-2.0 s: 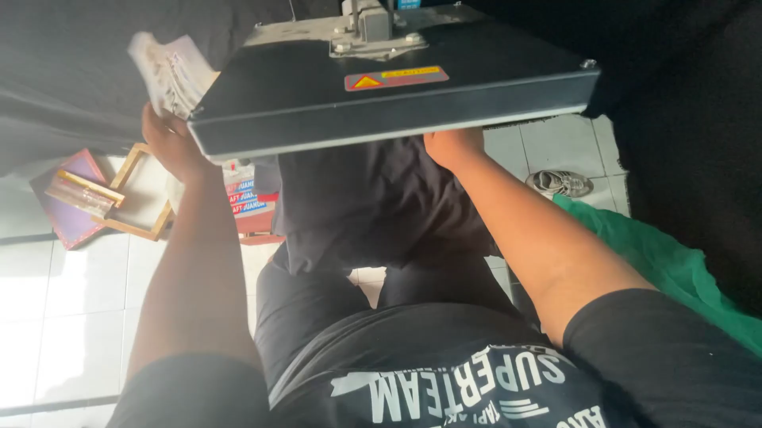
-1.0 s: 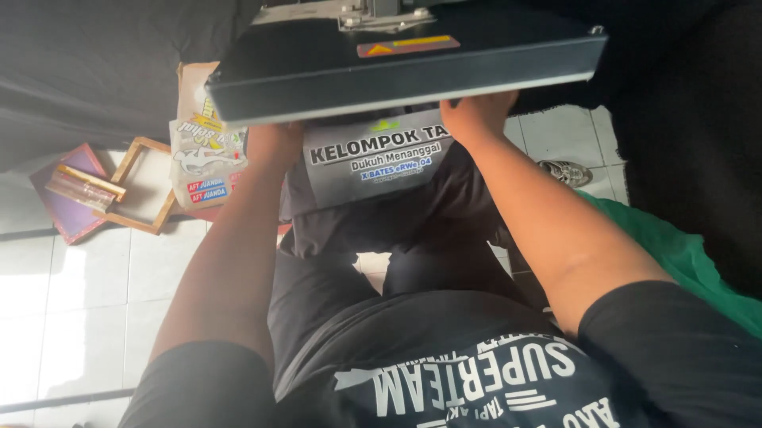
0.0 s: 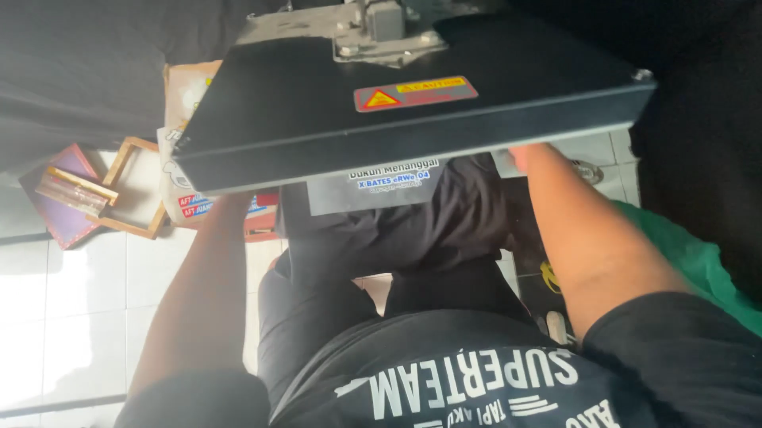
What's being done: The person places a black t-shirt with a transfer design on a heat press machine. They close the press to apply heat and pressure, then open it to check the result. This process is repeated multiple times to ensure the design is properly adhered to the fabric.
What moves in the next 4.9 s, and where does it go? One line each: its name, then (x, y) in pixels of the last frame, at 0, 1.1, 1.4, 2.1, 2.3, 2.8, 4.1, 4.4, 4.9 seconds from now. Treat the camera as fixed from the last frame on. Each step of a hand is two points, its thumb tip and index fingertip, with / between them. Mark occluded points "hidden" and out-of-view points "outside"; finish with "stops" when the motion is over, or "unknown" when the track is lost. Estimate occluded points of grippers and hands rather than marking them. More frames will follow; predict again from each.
clear KELOMPOK TANI transfer film: (383, 178) (383, 178) (383, 178) (383, 178) (383, 178) (383, 178) (413, 170) (412, 167) (395, 197)
left hand: (255, 165)/(258, 184) (276, 251)/(282, 240) (273, 248)/(263, 233) (309, 284)/(302, 248) (289, 247)/(293, 222) (266, 193)/(250, 187) (269, 148)/(260, 129) (279, 131)/(268, 103) (277, 193)/(263, 151)
right hand: (488, 156)/(472, 178) (502, 233)/(491, 221) (539, 220)/(539, 222) (508, 250)/(508, 237) (511, 219)/(502, 222) (515, 179)/(516, 170) (493, 159)/(495, 156) (492, 163)/(498, 164) (499, 154)/(498, 156)

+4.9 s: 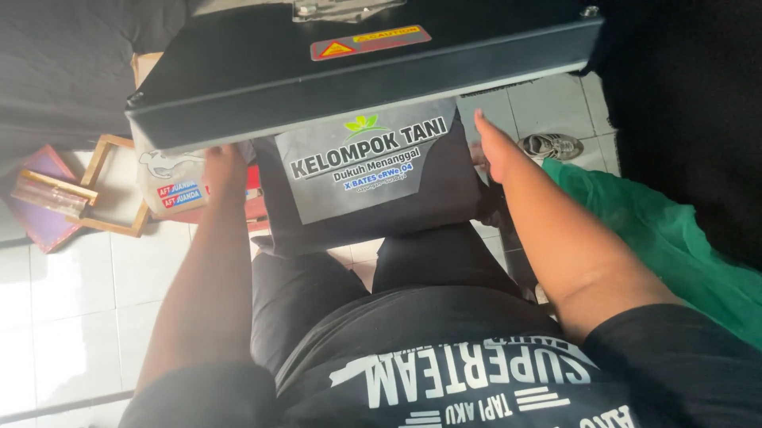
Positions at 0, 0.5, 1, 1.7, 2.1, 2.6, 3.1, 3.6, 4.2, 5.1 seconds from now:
clear KELOMPOK TANI transfer film: (369, 162) (369, 162) (369, 162) (369, 162) (369, 162) (369, 162) (369, 162) (369, 162) (353, 138) (355, 151)
black t-shirt: (371, 178) (372, 178) (370, 174) (370, 170) (374, 169) (369, 177) (371, 172) (367, 187) (360, 189) (362, 208)
left hand: (253, 168)/(234, 126) (257, 198)/(263, 199) (257, 242)/(250, 228) (270, 232)/(265, 216) (275, 232)/(279, 226) (269, 224)/(268, 226) (276, 239)/(272, 231) (288, 232)/(285, 220) (323, 204)/(300, 182) (323, 210)/(301, 181)
right hand: (475, 109)/(475, 114) (492, 151)/(492, 153) (490, 187)/(483, 167) (476, 95)/(460, 113) (448, 74)/(454, 78) (453, 82)/(469, 89) (480, 234)/(475, 218) (484, 161)/(473, 148) (391, 187)/(384, 159) (401, 189)/(395, 160)

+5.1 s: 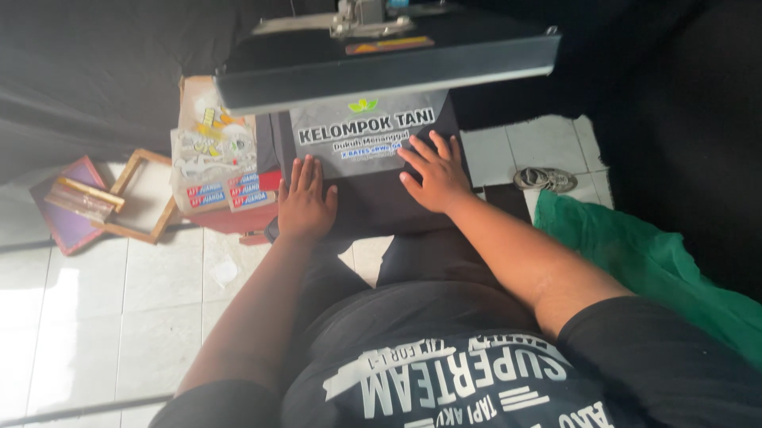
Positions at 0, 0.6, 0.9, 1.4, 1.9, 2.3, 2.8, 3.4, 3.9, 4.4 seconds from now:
left hand: (335, 190)/(318, 166) (335, 190)/(317, 164) (335, 192)/(320, 167) (335, 192)/(321, 168) (336, 193)/(327, 168) (337, 191)/(325, 163) (337, 192)/(322, 162) (274, 173)/(279, 189) (244, 182)/(243, 187) (290, 230)/(289, 230)
right hand: (404, 179)/(400, 154) (403, 180)/(400, 154) (404, 180)/(400, 155) (403, 180)/(402, 155) (407, 179)/(405, 157) (407, 178)/(404, 151) (406, 178)/(400, 152) (475, 158)/(467, 175) (492, 148)/(492, 142) (490, 222)/(493, 215)

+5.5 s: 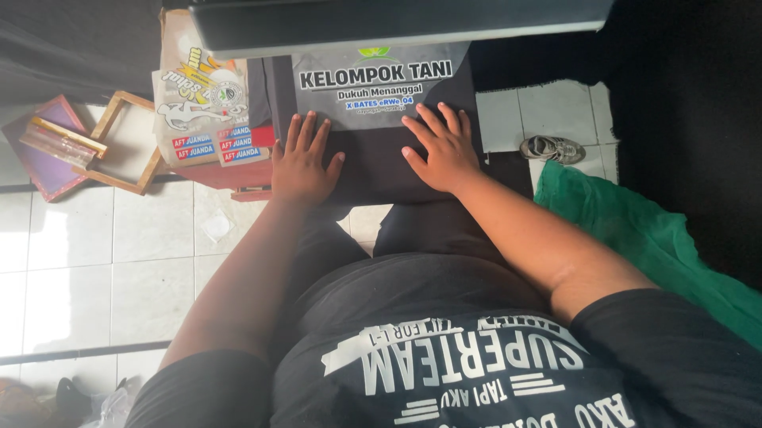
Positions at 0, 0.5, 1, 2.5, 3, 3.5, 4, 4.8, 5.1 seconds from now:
black heat press lid with handle: (399, 18) (399, 18) (399, 18) (399, 18) outside (388, 13) (375, 65) (375, 80) (375, 83)
left hand: (343, 158)/(326, 125) (340, 158)/(327, 127) (339, 158)/(326, 127) outside/(146, 41) outside/(183, 7) (223, 71)/(221, 98) (265, 150)/(254, 164) (293, 162)/(273, 134) (350, 129)/(328, 88)
right hand: (405, 154)/(404, 122) (407, 153)/(406, 123) (407, 153)/(408, 121) outside outside (582, 8)/(569, 46) (514, 117)/(524, 133) (480, 136)/(488, 107) (423, 122)/(428, 84)

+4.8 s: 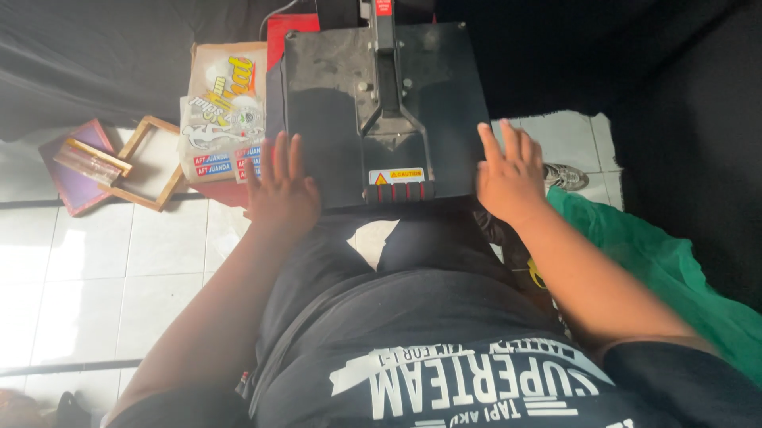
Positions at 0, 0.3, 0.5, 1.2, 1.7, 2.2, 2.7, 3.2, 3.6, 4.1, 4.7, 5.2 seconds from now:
left hand: (309, 183)/(292, 158) (362, 155)/(343, 119) (363, 157)/(346, 124) (363, 160)/(342, 113) unknown
right hand: (481, 163)/(488, 137) (429, 150)/(434, 116) (429, 149)/(432, 118) (433, 149)/(440, 99) (428, 153)/(430, 119) (430, 152)/(435, 109) (431, 154)/(432, 115) (430, 154)/(431, 113) (429, 153)/(427, 117) (433, 150)/(442, 98) (430, 150)/(428, 121) (430, 151)/(429, 123)

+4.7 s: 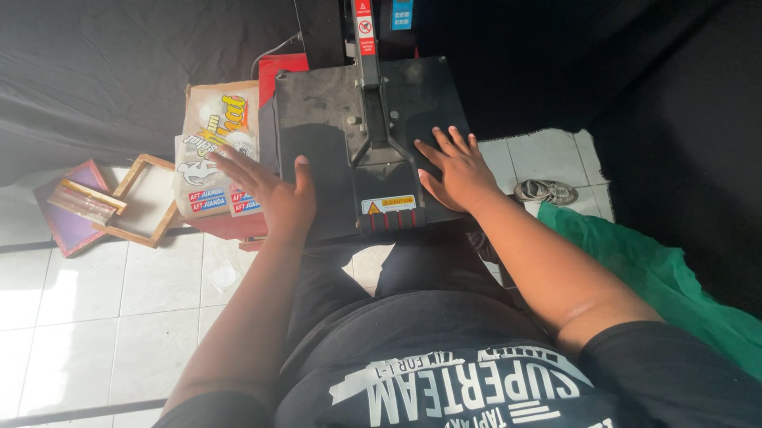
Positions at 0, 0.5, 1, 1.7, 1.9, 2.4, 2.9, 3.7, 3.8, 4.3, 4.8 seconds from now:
left hand: (310, 160)/(236, 140) (346, 183)/(321, 155) (341, 183)/(305, 132) (353, 189)/(335, 155) (352, 191)/(326, 146) (354, 189)/(337, 157) (353, 193)/(329, 147) (353, 189)/(337, 158) (353, 189)/(332, 151) (353, 191)/(333, 147) (354, 190)/(338, 157)
right hand: (419, 173)/(415, 145) (419, 174)/(416, 147) (422, 173)/(431, 122) (417, 176)/(415, 148) (419, 177)/(419, 138) (418, 178)/(413, 146) (423, 178)/(422, 131) (418, 176)/(416, 146) (421, 176)/(420, 138) (420, 176)/(420, 135) (419, 177)/(416, 146)

